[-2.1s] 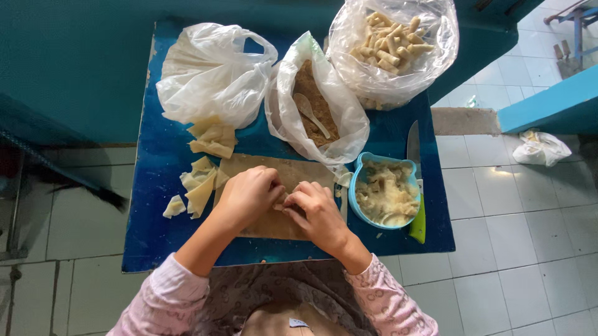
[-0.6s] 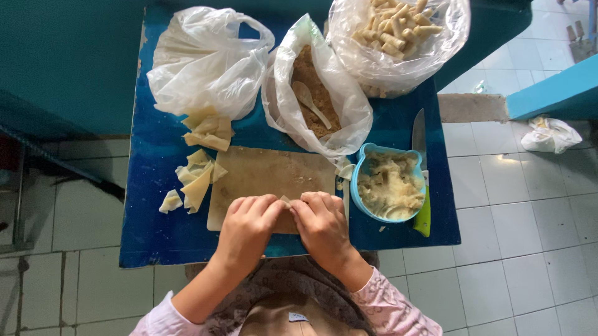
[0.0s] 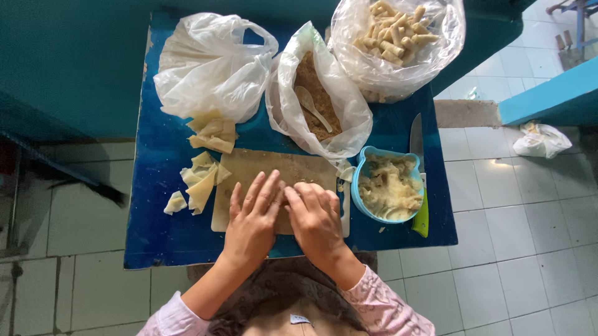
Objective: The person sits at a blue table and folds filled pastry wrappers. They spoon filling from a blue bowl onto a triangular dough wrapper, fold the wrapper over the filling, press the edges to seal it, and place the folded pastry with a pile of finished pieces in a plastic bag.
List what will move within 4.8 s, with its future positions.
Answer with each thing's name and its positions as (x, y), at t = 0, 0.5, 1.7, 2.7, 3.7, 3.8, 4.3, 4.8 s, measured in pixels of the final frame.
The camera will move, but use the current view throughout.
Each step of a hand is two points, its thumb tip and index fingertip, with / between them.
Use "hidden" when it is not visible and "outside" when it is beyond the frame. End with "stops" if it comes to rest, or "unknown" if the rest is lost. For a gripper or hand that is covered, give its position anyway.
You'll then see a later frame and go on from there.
small rolled pastry: (279, 198) (271, 193) (439, 16) stops
triangular dough wrapper: hidden hidden (206, 186) (272, 208) (264, 215) (257, 213) (211, 217) (282, 186)
stack of triangular dough wrappers: (201, 190) (201, 190) (202, 189) (273, 207) (274, 214) (277, 205) (218, 182) (221, 182)
left hand: (269, 209)/(278, 181) (245, 201)/(233, 170) (270, 204)/(264, 201) (238, 199)/(284, 184) (258, 212)/(262, 206) (243, 211)/(247, 206) (204, 223)/(205, 210) (273, 198)/(268, 194)
right hand: (291, 208)/(289, 189) (272, 197)/(274, 198) (219, 177)/(219, 171) (281, 220)/(276, 211) (284, 200)/(280, 200) (293, 193)/(287, 194) (247, 192)/(242, 184) (295, 179)/(291, 174)

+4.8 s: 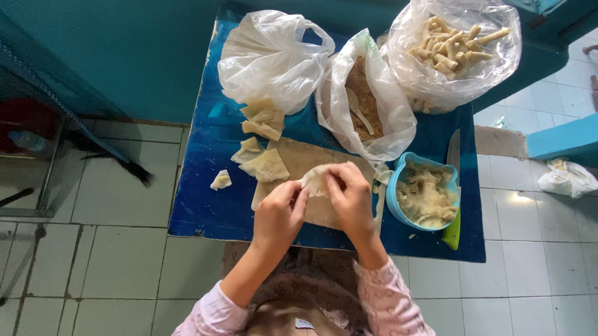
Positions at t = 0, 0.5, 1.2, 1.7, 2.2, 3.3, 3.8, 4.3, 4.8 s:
small dough wrapper scrap: (221, 180) (222, 182) (318, 200) (313, 218) hidden hidden hidden hidden hidden
left hand: (306, 191)/(302, 186) (222, 181)/(218, 178) (288, 215)/(292, 209) (303, 212)/(309, 205) (311, 183)/(307, 171) (311, 185)/(304, 176) (309, 181)/(306, 175) (298, 171)/(296, 163) (300, 173)/(293, 171)
right hand: (328, 177)/(325, 171) (302, 184)/(304, 176) (320, 205)/(322, 203) (320, 207)/(312, 205) (318, 182)/(320, 176) (392, 222)/(398, 215) (324, 179)/(316, 156) (371, 127)/(370, 126) (362, 115)/(365, 109)

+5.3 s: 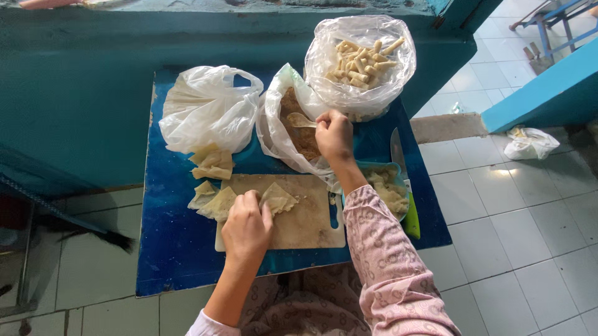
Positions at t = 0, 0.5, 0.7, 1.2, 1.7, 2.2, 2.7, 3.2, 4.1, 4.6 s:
white plastic spoon: (304, 121) (310, 130) (311, 130) (314, 128) (297, 194) (286, 203) (308, 126) (301, 129) stops
left hand: (265, 203)/(257, 199) (267, 203)/(261, 201) (265, 204)/(259, 198) (265, 205)/(259, 194) (266, 203)/(258, 186) (271, 204)/(258, 182) (274, 203)/(265, 179) (276, 204)/(272, 199) (275, 204)/(272, 197) (274, 208)/(277, 200)
right hand: (321, 121)/(319, 121) (329, 126)/(326, 125) (330, 128)/(327, 127) (336, 128)/(333, 127) (321, 191)/(317, 190) (304, 228)/(296, 213) (324, 165)/(324, 141) (295, 190)/(300, 191) (287, 196)/(292, 187) (293, 212)/(285, 204)

